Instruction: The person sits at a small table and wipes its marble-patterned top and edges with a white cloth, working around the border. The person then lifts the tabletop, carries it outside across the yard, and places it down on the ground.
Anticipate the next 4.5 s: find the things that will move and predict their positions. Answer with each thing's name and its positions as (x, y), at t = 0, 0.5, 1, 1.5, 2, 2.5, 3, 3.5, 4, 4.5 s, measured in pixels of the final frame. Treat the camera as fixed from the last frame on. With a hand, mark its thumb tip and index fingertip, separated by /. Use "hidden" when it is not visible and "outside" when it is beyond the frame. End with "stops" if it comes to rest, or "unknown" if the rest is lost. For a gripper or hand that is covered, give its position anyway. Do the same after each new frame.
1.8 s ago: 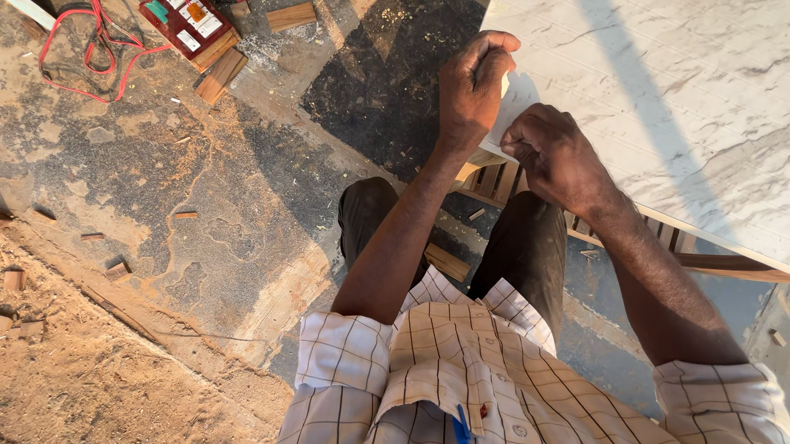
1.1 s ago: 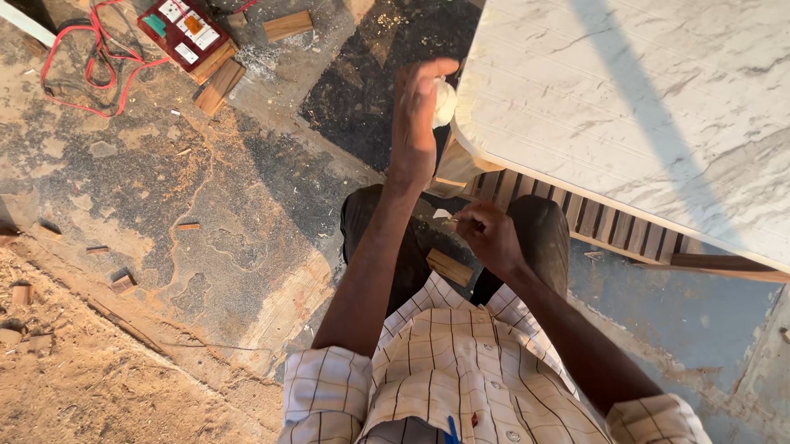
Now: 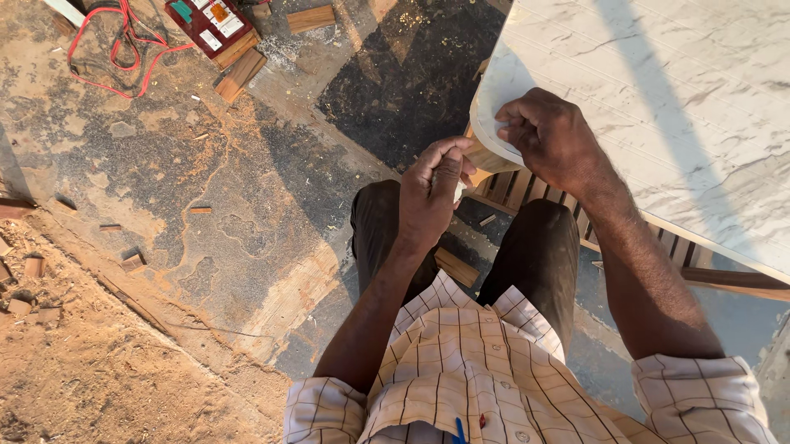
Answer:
white crumpled wad: (458, 190) (452, 196) (450, 202) (454, 207) (432, 200) (438, 202) (458, 215) (454, 219) (448, 220) (444, 218)
left hand: (457, 153)/(470, 144) (454, 160)/(466, 157) (452, 168)/(463, 164) (458, 175)/(468, 173) (415, 176)/(440, 172) (450, 195)/(443, 174) (451, 185)/(463, 188) (449, 182)/(467, 192) (440, 184)/(464, 192) (428, 180)/(456, 189)
right hand: (504, 132)/(504, 122) (503, 135)/(508, 125) (510, 128)/(514, 126) (501, 138)/(510, 132) (490, 185)/(490, 176) (454, 210)/(453, 213) (474, 198)/(486, 175) (514, 149)/(518, 141) (520, 144)/(520, 137) (521, 151)/(523, 145)

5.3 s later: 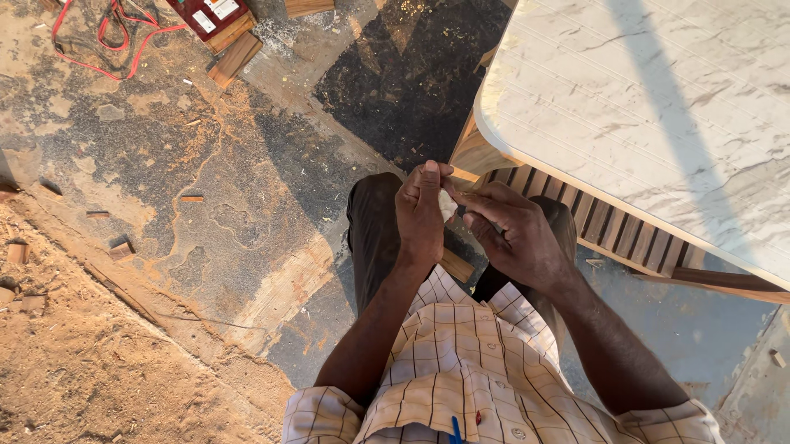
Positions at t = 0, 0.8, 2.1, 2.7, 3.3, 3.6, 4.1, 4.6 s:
white crumpled wad: (446, 205) (451, 151) hidden hidden hidden hidden hidden (468, 129)
left hand: (428, 166)/(453, 174) (481, 134)/(472, 113) (510, 127)/(480, 85) (509, 125)/(482, 84) (509, 125)/(480, 85) (510, 125)/(482, 83) (495, 73)/(485, 75) (469, 81)/(485, 78)
right hand: (468, 217)/(455, 191) (511, 99)/(511, 85) (513, 84)/(524, 92) (509, 77)/(523, 89) (511, 71)/(521, 80) (503, 76)/(517, 84) (501, 57)/(502, 64) (547, 24)/(539, 39)

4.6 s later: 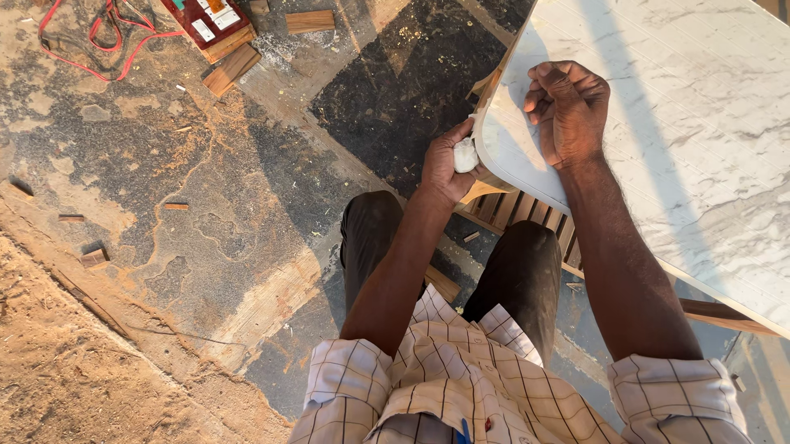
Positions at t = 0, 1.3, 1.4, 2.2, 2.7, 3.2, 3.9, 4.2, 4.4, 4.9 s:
white crumpled wad: (465, 155) (446, 231) (448, 230) (462, 216) hidden hidden hidden hidden hidden hidden
left hand: (468, 110)/(483, 109) (421, 199)/(452, 180) (405, 192)/(448, 182) (443, 196)/(472, 175) (505, 168)/(474, 126) (512, 165)/(465, 112) (511, 162)/(457, 107) (514, 158)/(458, 106) (514, 158)/(457, 107) (508, 145)/(472, 115)
right hand: (546, 66)/(538, 78) (522, 174)/(528, 160) (470, 218)/(465, 200) (462, 230)/(481, 191) (496, 137)/(502, 126) (499, 137)/(505, 130) (499, 131)/(512, 128) (504, 128)/(510, 124) (502, 127)/(516, 131) (484, 118)/(493, 124)

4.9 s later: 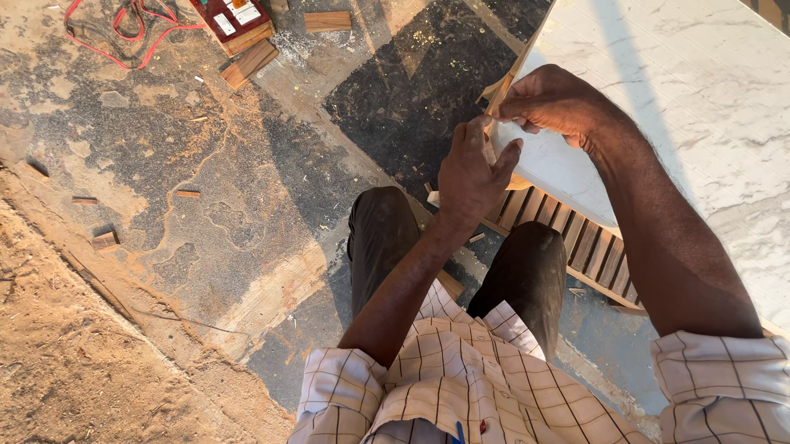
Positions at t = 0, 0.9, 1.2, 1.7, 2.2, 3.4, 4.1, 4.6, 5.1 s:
white crumpled wad: hidden (464, 211) (463, 230) (455, 220) (456, 211) hidden hidden hidden (470, 153)
left hand: (519, 143)/(484, 113) (456, 178)/(474, 175) (450, 194)/(479, 186) (423, 189)/(450, 202) (455, 187)/(468, 190) (516, 153)/(486, 120) (517, 152)/(488, 118) (514, 128)/(488, 116) (476, 113)/(470, 121)
right hand: (496, 116)/(504, 123) (489, 199)/(490, 180) (531, 191)/(534, 190) (455, 243)/(471, 230) (521, 129)/(528, 117) (524, 112)/(531, 125) (515, 113)/(532, 120) (511, 104)/(511, 111) (535, 79)/(531, 92)

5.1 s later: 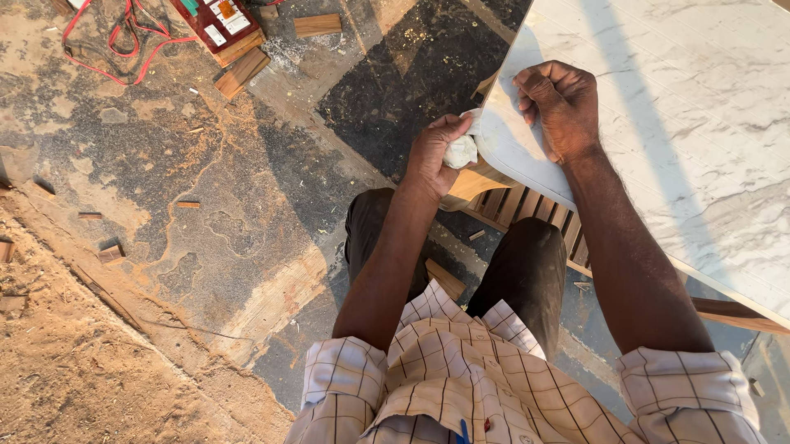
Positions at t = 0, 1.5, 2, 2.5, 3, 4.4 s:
white crumpled wad: (460, 150) (454, 228) (435, 227) (441, 229) (476, 178) (484, 170)
left hand: (465, 110)/(459, 118) (437, 190)/(455, 188) (406, 193)/(448, 191) (435, 201)/(445, 177) (510, 166)/(485, 154) (516, 159)/(486, 151)
right hand: (520, 73)/(518, 86) (476, 205)/(456, 188) (443, 247)/(444, 222) (449, 235)/(452, 211) (498, 136)/(501, 129) (494, 130)/(503, 134)

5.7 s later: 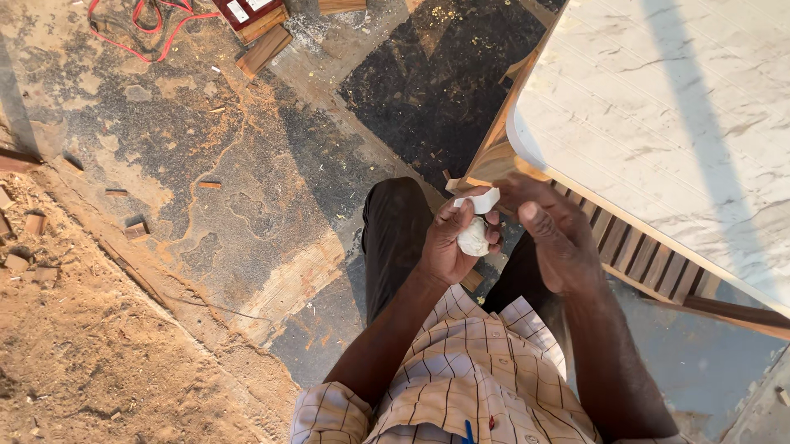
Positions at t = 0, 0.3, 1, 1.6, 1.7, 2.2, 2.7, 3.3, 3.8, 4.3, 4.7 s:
white crumpled wad: (474, 237) (480, 245) (513, 244) hidden hidden hidden hidden hidden hidden hidden hidden
left hand: (462, 205)/(485, 191) (469, 215)/(494, 187) (520, 199)/(539, 181) (668, 122)/(616, 132) (662, 130)/(612, 144) (646, 82)/(622, 90) (584, 93)/(602, 80) (562, 96)/(582, 92) (557, 90)/(570, 94) (614, 69)/(620, 78) (631, 89)/(638, 98)
right hand: (530, 207)/(510, 192) (574, 199)/(573, 191) (509, 254)/(530, 220) (722, 190)/(752, 162) (720, 184)/(749, 158) (702, 211)/(720, 181) (681, 231)/(692, 202) (608, 185)/(651, 194) (582, 186)/(611, 193) (609, 176)/(641, 186) (611, 174)/(626, 173)

